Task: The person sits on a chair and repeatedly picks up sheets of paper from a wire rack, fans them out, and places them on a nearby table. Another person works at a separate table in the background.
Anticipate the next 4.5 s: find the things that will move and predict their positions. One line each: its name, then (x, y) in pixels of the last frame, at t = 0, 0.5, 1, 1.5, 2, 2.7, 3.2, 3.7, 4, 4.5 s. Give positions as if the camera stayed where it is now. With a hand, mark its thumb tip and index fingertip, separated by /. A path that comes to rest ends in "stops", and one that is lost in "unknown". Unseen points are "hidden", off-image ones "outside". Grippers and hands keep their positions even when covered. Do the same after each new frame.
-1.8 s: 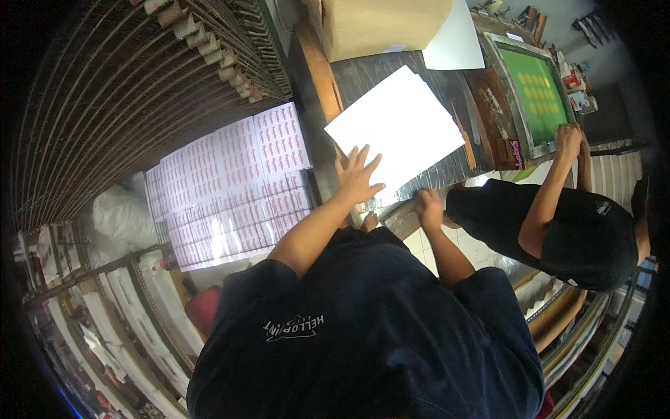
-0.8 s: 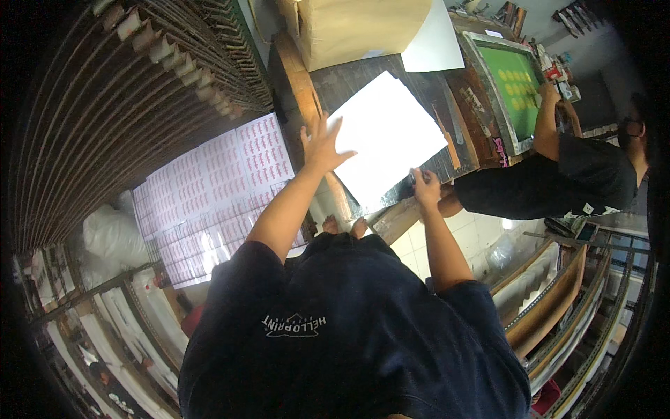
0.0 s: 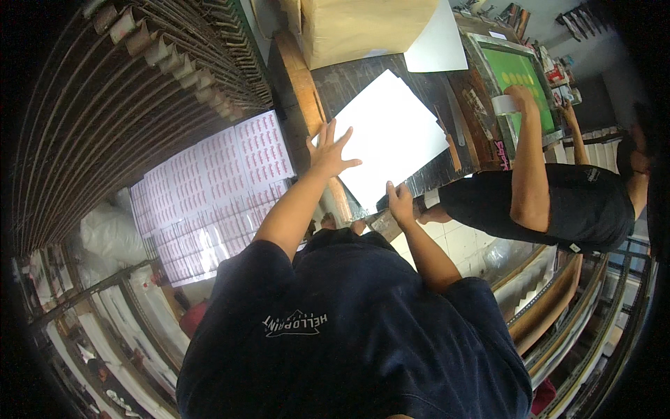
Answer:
stack of blank white paper: (384, 137) (384, 137) (387, 142) (389, 146) (396, 158) (402, 181) (396, 147) (395, 147) (392, 150) (395, 156)
left hand: (360, 165)/(350, 129) (360, 159)/(342, 122) (362, 147)/(336, 121) (353, 145)/(339, 133) (372, 169)/(362, 152) (378, 222)/(371, 215) (367, 142)/(393, 100) (362, 133)/(381, 108) (361, 137)/(380, 111) (353, 143)/(369, 121)
right hand: (390, 184)/(394, 190) (387, 199)/(392, 195) (407, 224)/(405, 228) (410, 211)/(408, 213) (426, 187)/(422, 189) (428, 199)/(425, 195) (425, 171)/(431, 148) (425, 164)/(430, 130) (419, 170)/(436, 135) (427, 175)/(454, 146)

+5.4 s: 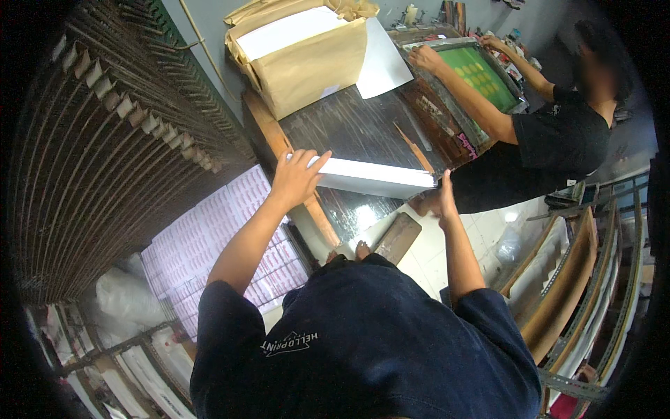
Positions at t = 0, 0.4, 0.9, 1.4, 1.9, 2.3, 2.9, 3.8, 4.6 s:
stack of blank white paper: (368, 178) (344, 215) (349, 172) (354, 185) (351, 179) (350, 177) (349, 175) hidden (352, 184)
left hand: (319, 178)/(330, 153) (289, 197)/(302, 205) (302, 210)/(296, 199) (308, 201)/(297, 181) (307, 195)/(301, 184) (304, 194)/(299, 178) (306, 194)/(301, 178) unknown
right hand: (449, 170)/(439, 174) (403, 198)/(394, 206) (404, 193)/(406, 177) (398, 195)/(417, 167) (398, 197)/(398, 197) (343, 234)/(347, 208) (332, 228)/(331, 205) (395, 233)/(408, 225) (426, 247)/(434, 241)

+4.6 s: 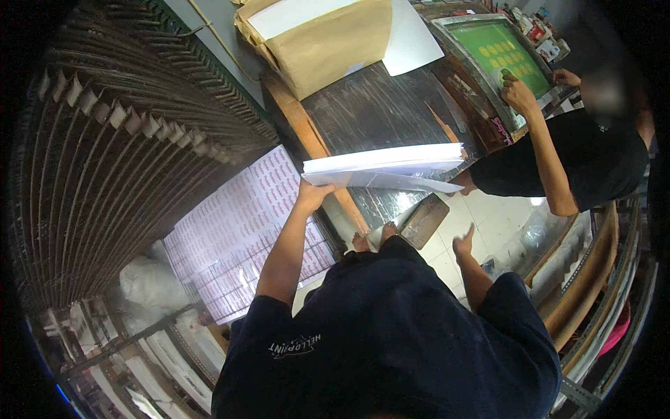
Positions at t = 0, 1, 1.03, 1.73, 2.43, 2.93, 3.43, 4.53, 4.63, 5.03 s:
stack of blank white paper: (383, 168) (382, 177) (382, 178) (382, 148) (377, 187) (354, 201) (340, 193) (411, 172) (427, 154) (436, 136)
left hand: (335, 186)/(330, 171) (333, 189)/(317, 167) (334, 189)/(316, 166) (332, 164)/(326, 155) (338, 179)/(328, 160) (333, 165)/(337, 150) (341, 170)/(312, 146) (396, 139)/(384, 136) (408, 117)/(396, 109) (361, 194)/(342, 182)
right hand: (456, 234)/(464, 227) (433, 190)/(442, 156) (433, 191)/(441, 157) (429, 161)/(433, 153) (446, 177)/(486, 152) (450, 167)/(446, 136) (444, 171)/(460, 143) (449, 190)/(445, 187) (453, 173)/(448, 173) (454, 149)/(445, 154)

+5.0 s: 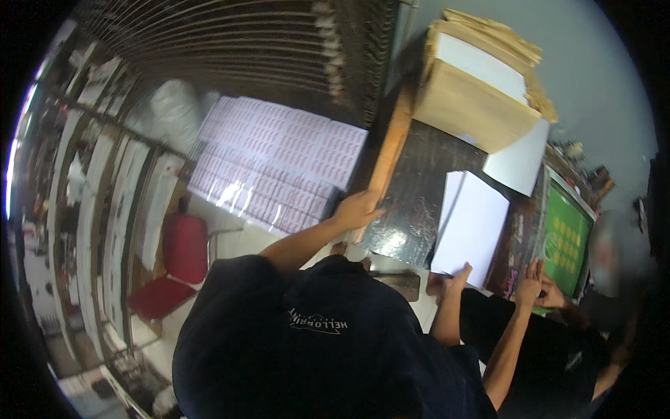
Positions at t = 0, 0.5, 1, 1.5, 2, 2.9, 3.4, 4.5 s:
stack of blank white paper: (471, 228) (459, 234) (445, 224) stops
left hand: (382, 215)/(380, 195) (266, 305)/(252, 302) (235, 294)/(223, 288) (184, 308)/(171, 307) (183, 317)/(164, 311) (179, 308)/(161, 300) (173, 308)/(156, 301) (179, 303)/(166, 304)
right hand: (468, 261)/(459, 258) (474, 259)/(465, 256) (396, 263)/(398, 259) (315, 227)/(322, 224) (317, 212)/(319, 211) (282, 189)/(286, 188) (187, 210)/(192, 211) (173, 228)/(178, 227)

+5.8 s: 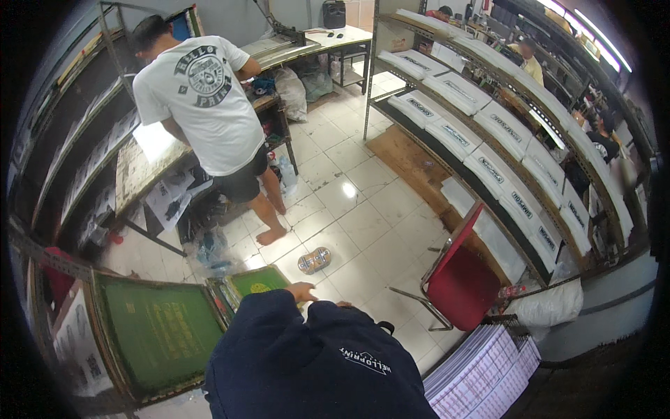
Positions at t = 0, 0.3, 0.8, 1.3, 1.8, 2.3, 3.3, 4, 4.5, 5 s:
red padded chair: (461, 283) (461, 283) (461, 283) (461, 283) (461, 283) (461, 283) (446, 282) (424, 302) (407, 366) (413, 367)
left hand: (314, 302)/(311, 289) (299, 276)/(292, 265) (381, 265)/(381, 252) (394, 303)/(400, 292) (422, 327)/(429, 314) (450, 293)/(451, 281) (448, 263)/(454, 245) (414, 288)/(417, 265) (417, 300)/(425, 281) (433, 290)/(440, 275)
right hand: (417, 394)/(414, 395) (425, 380)/(426, 378) (357, 404)/(354, 405) (332, 408)/(329, 409) (359, 418)/(361, 418) outside outside outside (385, 412)/(382, 414) (391, 409)/(386, 415)

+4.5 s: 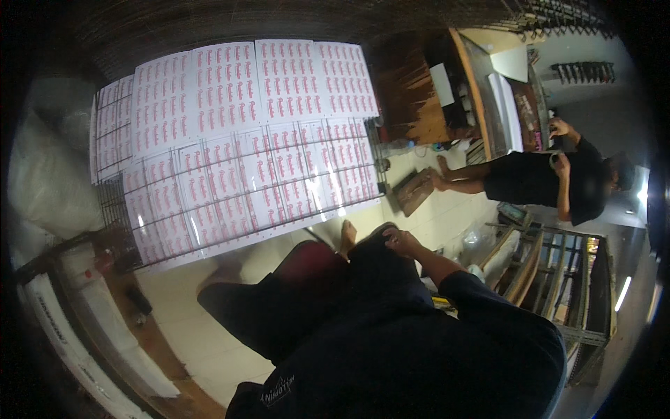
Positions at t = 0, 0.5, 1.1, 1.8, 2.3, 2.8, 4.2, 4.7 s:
red padded chair: (311, 267) (303, 260) (307, 280) (306, 275) (331, 277) stops
left hand: (270, 344)/(248, 355) (243, 346)/(223, 353) (241, 350)/(226, 356) (254, 334)/(245, 339) (296, 327)/(287, 325) (297, 347)/(283, 341) (293, 323)/(262, 299) unknown
right hand: (387, 245)/(386, 235) (360, 217)/(367, 209) (327, 283)/(313, 256) (328, 281)/(317, 254) (384, 204)/(382, 198) (363, 196)/(358, 196) stops

